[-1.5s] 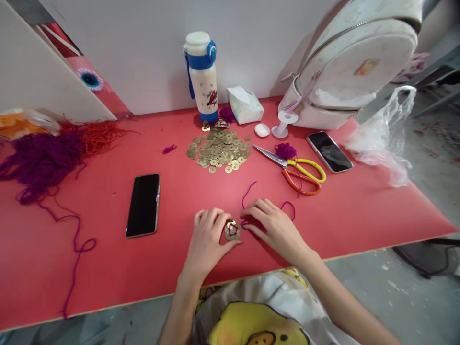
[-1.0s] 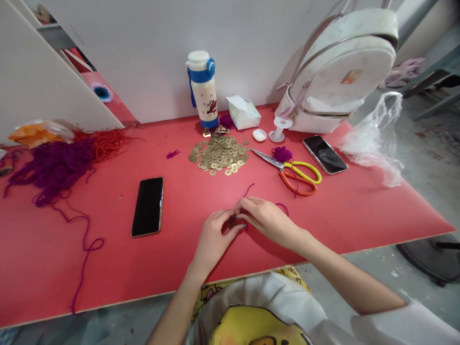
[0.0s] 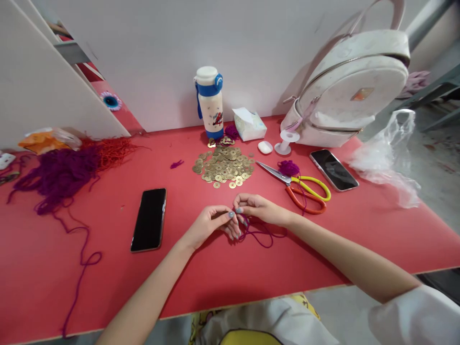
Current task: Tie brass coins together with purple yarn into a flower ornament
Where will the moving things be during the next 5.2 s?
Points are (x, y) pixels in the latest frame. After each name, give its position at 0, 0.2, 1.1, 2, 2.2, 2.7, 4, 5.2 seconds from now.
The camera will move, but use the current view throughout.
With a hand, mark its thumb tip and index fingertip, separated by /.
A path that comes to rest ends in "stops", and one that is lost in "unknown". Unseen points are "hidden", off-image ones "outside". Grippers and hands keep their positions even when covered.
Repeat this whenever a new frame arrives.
brass coin flower ornament: (218, 215) (218, 213) (213, 209) (217, 216) (216, 214) (216, 215) (216, 224) (213, 228)
purple yarn strand: (250, 230) (250, 229) (241, 199) (236, 206) (236, 205) (235, 207) (231, 220) (247, 204)
left hand: (234, 210)/(237, 223) (234, 211)/(234, 223) (227, 205)/(228, 217) (232, 211)/(228, 227) (231, 210)/(228, 227) (230, 210)/(229, 227) (226, 216)/(229, 221) (233, 228)/(235, 234)
right hand: (237, 210)/(238, 211) (236, 208)/(239, 210) (250, 186)/(246, 185) (241, 206)/(234, 210) (243, 209)/(233, 209) (235, 216)/(233, 211) (233, 218)/(234, 227) (265, 166)/(264, 174)

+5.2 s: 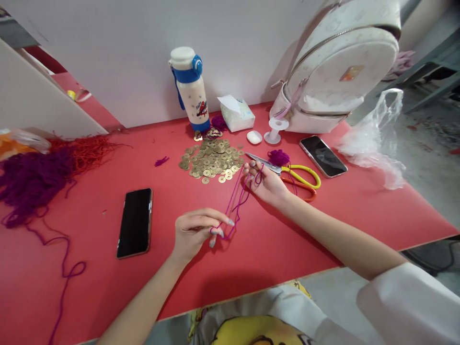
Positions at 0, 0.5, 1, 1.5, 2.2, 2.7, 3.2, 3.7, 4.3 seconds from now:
brass coin flower ornament: (199, 229) (191, 207) (195, 211) (210, 214) stops
purple yarn strand: (236, 199) (221, 196) (221, 197) (226, 200) (229, 204) (226, 205) (228, 212) (228, 213) (226, 199)
left hand: (220, 227)/(223, 233) (203, 196)/(206, 204) (209, 200)/(211, 207) (222, 207)/(224, 214) (223, 207)/(226, 212) (219, 207)/(225, 209) stops
right hand: (253, 159)/(253, 167) (231, 198)/(225, 198) (214, 243)/(211, 226) (228, 211)/(225, 219) (235, 191)/(229, 203) (227, 201)/(224, 202) (225, 209)/(225, 208) (226, 201)/(227, 203) (225, 216)/(229, 218)

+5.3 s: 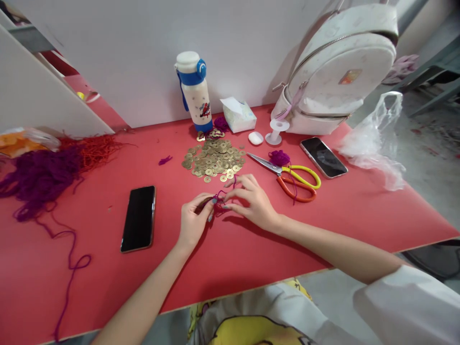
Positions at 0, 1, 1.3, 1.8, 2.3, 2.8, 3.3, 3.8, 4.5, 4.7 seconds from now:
left hand: (216, 199)/(219, 201) (218, 199)/(217, 208) (220, 201)/(217, 200) (220, 201)/(214, 197) (220, 199)/(220, 201) (216, 197)/(219, 200) (212, 195)/(211, 200) (223, 205)/(222, 209) (228, 208)/(225, 213) (227, 208)/(225, 211)
right hand: (224, 205)/(226, 202) (224, 208)/(228, 211) (223, 208)/(228, 208) (252, 168)/(250, 185) (249, 168)/(251, 155) (223, 207)/(223, 208) (245, 179)/(250, 198) (221, 214)/(223, 210) (228, 199)/(223, 204) (226, 202)/(231, 207)

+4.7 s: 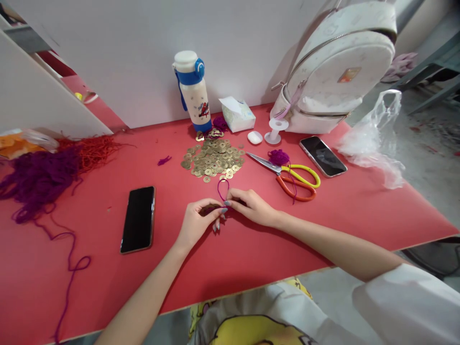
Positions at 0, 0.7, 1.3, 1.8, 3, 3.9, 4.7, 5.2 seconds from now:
brass coin flower ornament: (210, 209) (203, 206) (216, 222) (209, 218) (204, 208) (206, 217) (201, 212) (198, 209)
purple yarn strand: (224, 196) (223, 199) (229, 207) (226, 208) (220, 194) (242, 190) (230, 203) (226, 210)
left hand: (226, 208)/(224, 211) (218, 200)/(218, 207) (231, 219)/(232, 222) (223, 214)/(224, 216) (217, 203)/(218, 206) (220, 211)/(221, 215) (218, 209)/(215, 215) (216, 207)/(213, 213)
right hand: (226, 202)/(230, 207) (225, 206)/(223, 202) (227, 203)/(230, 207) (225, 204)/(229, 208) (223, 211)/(222, 211) (224, 208)/(226, 216) (232, 193)/(232, 202) (227, 204)/(222, 202)

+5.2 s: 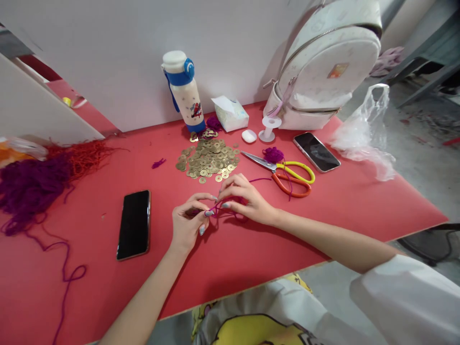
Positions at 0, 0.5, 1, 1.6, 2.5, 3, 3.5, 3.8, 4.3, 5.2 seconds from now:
brass coin flower ornament: (194, 212) (195, 211) (189, 207) (190, 205) (194, 207) (190, 204) (190, 204) (196, 208) (203, 209) (199, 206)
purple yarn strand: (222, 211) (223, 208) (231, 198) (213, 212) (235, 199) (232, 227) (246, 224) (232, 218) (222, 216) (220, 216)
left hand: (211, 209)/(209, 215) (212, 207)/(210, 213) (204, 198)/(203, 203) (205, 198)/(205, 202) (209, 199)/(208, 204) (202, 196)/(201, 202) (202, 197)/(201, 203) (210, 200)/(210, 205) (215, 204)/(217, 204) (210, 201)/(212, 200)
right hand: (222, 205)/(218, 203) (227, 200)/(222, 204) (217, 223)/(208, 201) (214, 227)/(218, 221) (212, 226)/(207, 211) (257, 253)/(256, 257) outside (232, 209)/(221, 202) (221, 199)/(219, 201) (223, 201)/(222, 204)

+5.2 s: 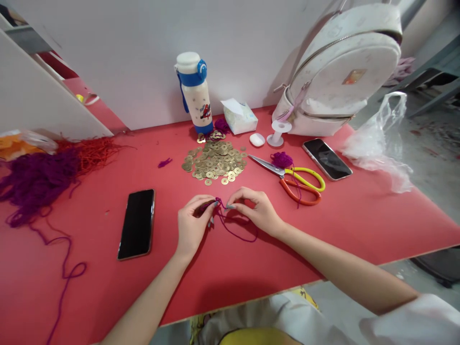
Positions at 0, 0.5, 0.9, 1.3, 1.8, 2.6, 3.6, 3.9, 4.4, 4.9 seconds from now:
brass coin flower ornament: (205, 207) (210, 211) (211, 212) (210, 212) (215, 216) (214, 216) (208, 210) (208, 208) (215, 213) (205, 208)
purple yarn strand: (226, 219) (228, 217) (229, 218) (228, 218) (230, 217) (229, 221) (232, 217) (230, 207) (239, 192) (229, 203)
left hand: (216, 203)/(218, 202) (221, 208)/(225, 207) (221, 208)/(225, 207) (220, 207)/(223, 206) (223, 210)/(230, 209) (225, 209)/(230, 210) (222, 206)/(224, 205) (220, 205)/(223, 205) (227, 213)/(230, 214) (222, 205)/(219, 205)
right hand: (230, 204)/(229, 207) (228, 203)/(228, 203) (228, 203)/(227, 204) (229, 203)/(229, 204) (234, 206)/(234, 204) (234, 206)/(229, 206) (235, 198)/(228, 197) (253, 173)/(254, 170) (327, 41)/(343, 41) (240, 149)/(240, 151)

